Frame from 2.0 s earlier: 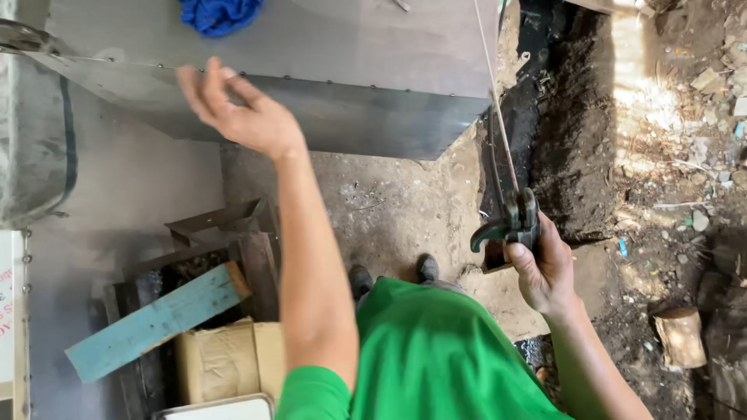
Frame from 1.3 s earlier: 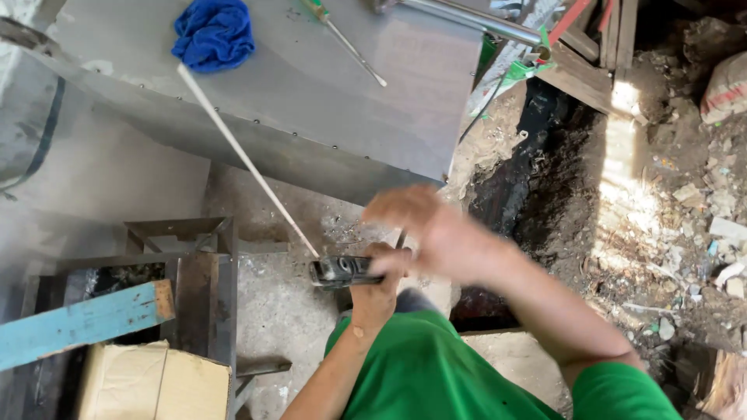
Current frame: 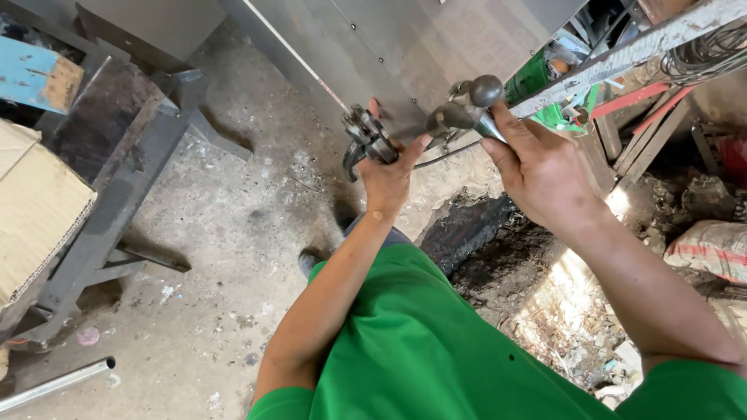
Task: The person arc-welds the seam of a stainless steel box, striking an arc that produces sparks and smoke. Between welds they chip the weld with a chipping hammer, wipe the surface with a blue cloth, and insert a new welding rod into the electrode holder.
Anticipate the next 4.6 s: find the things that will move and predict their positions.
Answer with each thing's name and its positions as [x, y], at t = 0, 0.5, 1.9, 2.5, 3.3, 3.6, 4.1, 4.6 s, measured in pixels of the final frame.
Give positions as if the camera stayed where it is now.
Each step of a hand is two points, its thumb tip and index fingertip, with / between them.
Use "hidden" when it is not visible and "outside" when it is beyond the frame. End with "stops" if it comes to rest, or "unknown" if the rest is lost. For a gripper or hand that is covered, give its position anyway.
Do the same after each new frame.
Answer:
black electrode holder with welding rod: [370, 136] [372, 129] [369, 129] [360, 131] [347, 102] [351, 98] [355, 101] [359, 118]
ball-peen hammer with steel handle: [488, 126] [458, 89] [448, 36] outside outside outside outside outside
left hand: [426, 141]/[372, 107] [427, 137]/[403, 137] [424, 132]/[375, 99] [420, 125]/[373, 94] [404, 103]/[374, 97] [401, 96]/[363, 76] [402, 98]/[389, 101] [402, 116]/[391, 137]
right hand: [486, 145]/[495, 101] [462, 105]/[470, 56] [452, 78]/[459, 22] [398, 11]/outside outside outside outside outside

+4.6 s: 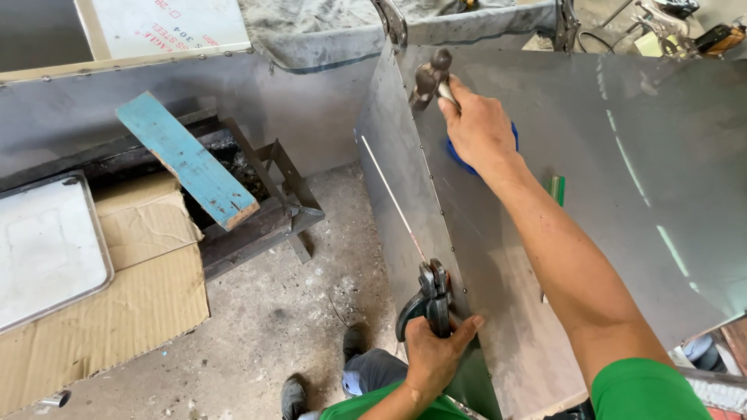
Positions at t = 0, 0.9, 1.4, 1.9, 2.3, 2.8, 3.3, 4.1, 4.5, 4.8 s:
black electrode holder with welding rod: [435, 301] [428, 322] [399, 367] [385, 384] [383, 388] [378, 393] [380, 394] [398, 390] stops
ball-peen hammer with steel handle: [445, 92] [426, 44] [395, 103] [417, 99] [430, 112] [428, 135] [436, 141] [449, 213] [454, 249] [466, 273]
left hand: [477, 319]/[460, 331] [469, 338]/[442, 293] [456, 371]/[442, 375] [444, 400]/[432, 397] [443, 404]/[428, 400] [442, 406]/[432, 401] [443, 412]/[426, 405] [460, 406]/[449, 402] [460, 409]/[448, 406] [456, 408]/[442, 406]
right hand: [444, 101]/[451, 74] [425, 54]/[428, 32] [390, 106]/[403, 105] [413, 98]/[426, 79] [428, 110]/[440, 103] [425, 135]/[438, 127] [434, 144]/[452, 126] [461, 230]/[480, 212] [475, 273]/[493, 252] [489, 297]/[509, 280]

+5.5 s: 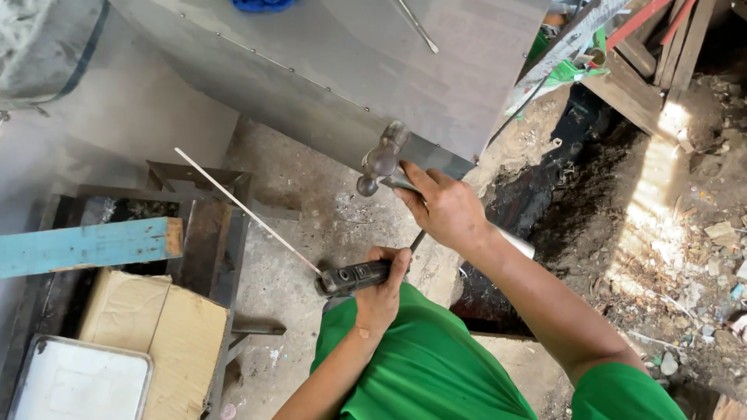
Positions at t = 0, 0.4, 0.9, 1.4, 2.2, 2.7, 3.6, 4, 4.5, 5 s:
black electrode holder with welding rod: [354, 276] [358, 279] [364, 280] [363, 282] [397, 274] [449, 290] [495, 341] [460, 323] [471, 331] [457, 382]
ball-peen hammer with steel handle: [403, 183] [422, 209] [450, 226] [453, 194] [509, 53] [509, 53] hidden hidden hidden hidden
brown cardboard box with flap: [158, 338] [158, 338] [158, 338] [158, 338] [158, 338] [158, 338] [158, 338] [93, 305] [95, 280] [157, 320]
white rectangular tray: [82, 380] [82, 380] [82, 380] [82, 380] [82, 380] [82, 380] [82, 380] [27, 386] outside [70, 369]
left hand: [405, 255]/[403, 262] [411, 258]/[407, 265] [416, 259]/[413, 267] [415, 257]/[413, 262] [442, 263]/[427, 256] [454, 328]/[457, 313] [330, 345]/[312, 341] [171, 316]/[152, 296] [134, 271]/[123, 269] [316, 353]/[313, 323]
right hand: [398, 192]/[405, 164] [422, 218]/[428, 186] [453, 235]/[462, 204] [457, 198]/[464, 168] [485, 75]/[490, 70] [437, 308]/[448, 280] [487, 371]/[474, 346] [451, 351]/[445, 336] [461, 355]/[455, 335] [449, 407]/[453, 386]

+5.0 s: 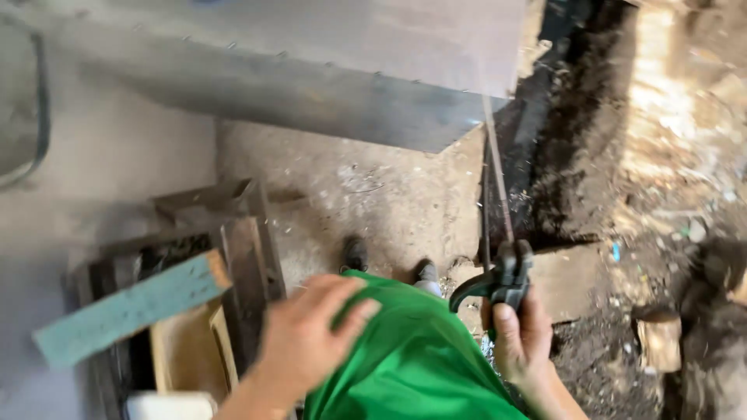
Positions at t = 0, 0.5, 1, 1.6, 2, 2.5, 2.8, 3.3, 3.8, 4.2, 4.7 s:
black electrode holder with welding rod: [508, 280] [524, 306] [496, 289] [491, 289] [491, 286] [482, 286] [487, 290] [480, 293] [474, 291] [472, 293] [513, 286]
left hand: [373, 307]/[359, 284] [476, 310]/[501, 298] [461, 294]/[479, 280] [457, 295]/[474, 282] [456, 292]/[474, 280] [444, 293]/[466, 280] [451, 297]/[469, 279] [444, 298]/[462, 286] [437, 297]/[455, 284] [435, 296]/[455, 284] outside
right hand: [509, 304]/[505, 285] [510, 334]/[508, 321] [482, 315]/[486, 298] [478, 314]/[480, 303] [477, 312]/[480, 300] [469, 311]/[467, 302] [473, 314]/[478, 302] [470, 320]/[475, 307] [462, 318]/[471, 298] [464, 317]/[470, 295] [501, 312]/[492, 297]

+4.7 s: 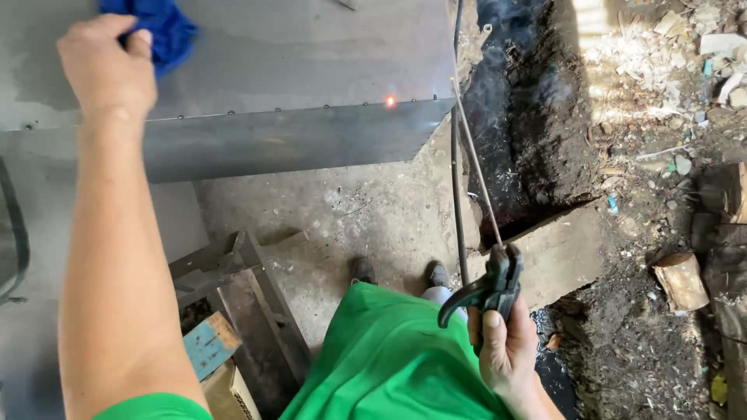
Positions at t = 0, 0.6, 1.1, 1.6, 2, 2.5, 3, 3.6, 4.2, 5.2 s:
black electrode holder with welding rod: [498, 286] [557, 291] [529, 282] [497, 282] [467, 286] [450, 295] [448, 295] [446, 294] [443, 296] [426, 286]
blue cloth: [158, 28] [444, 72] [408, 87] stops
left hand: [162, 41]/[148, 31] [477, 26]/[491, 24] [408, 15]/[398, 15] unknown
right hand: [491, 315]/[481, 300] [546, 316]/[531, 283] [524, 310]/[513, 276] [493, 311]/[485, 277] [467, 315]/[466, 300] [452, 325]/[456, 299] [447, 324]/[452, 297] [447, 322]/[452, 297] [445, 320]/[447, 290] [431, 316]/[435, 289]

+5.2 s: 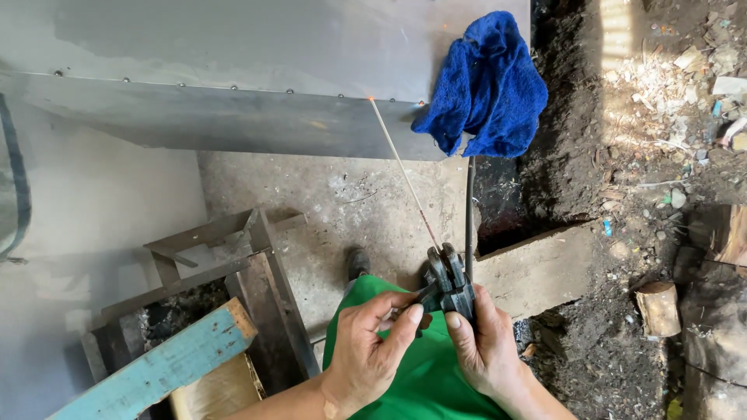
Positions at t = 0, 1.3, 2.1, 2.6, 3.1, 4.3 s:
black electrode holder with welding rod: [451, 286] [566, 268] [545, 259] [543, 256] [531, 255] [535, 256]
blue cloth: [486, 89] [486, 100] [374, 118] [423, 123] [445, 116] [461, 108]
left hand: [416, 311]/[420, 303] [450, 59]/[450, 60] [351, 93]/[370, 81] [387, 101]/[405, 87] [418, 99]/[436, 81] [442, 97]/[458, 79]
right hand: [450, 317]/[455, 290] [556, 295]/[540, 269] [536, 282]/[525, 263] [535, 280]/[524, 263] [519, 280]/[510, 260] [527, 282]/[518, 263]

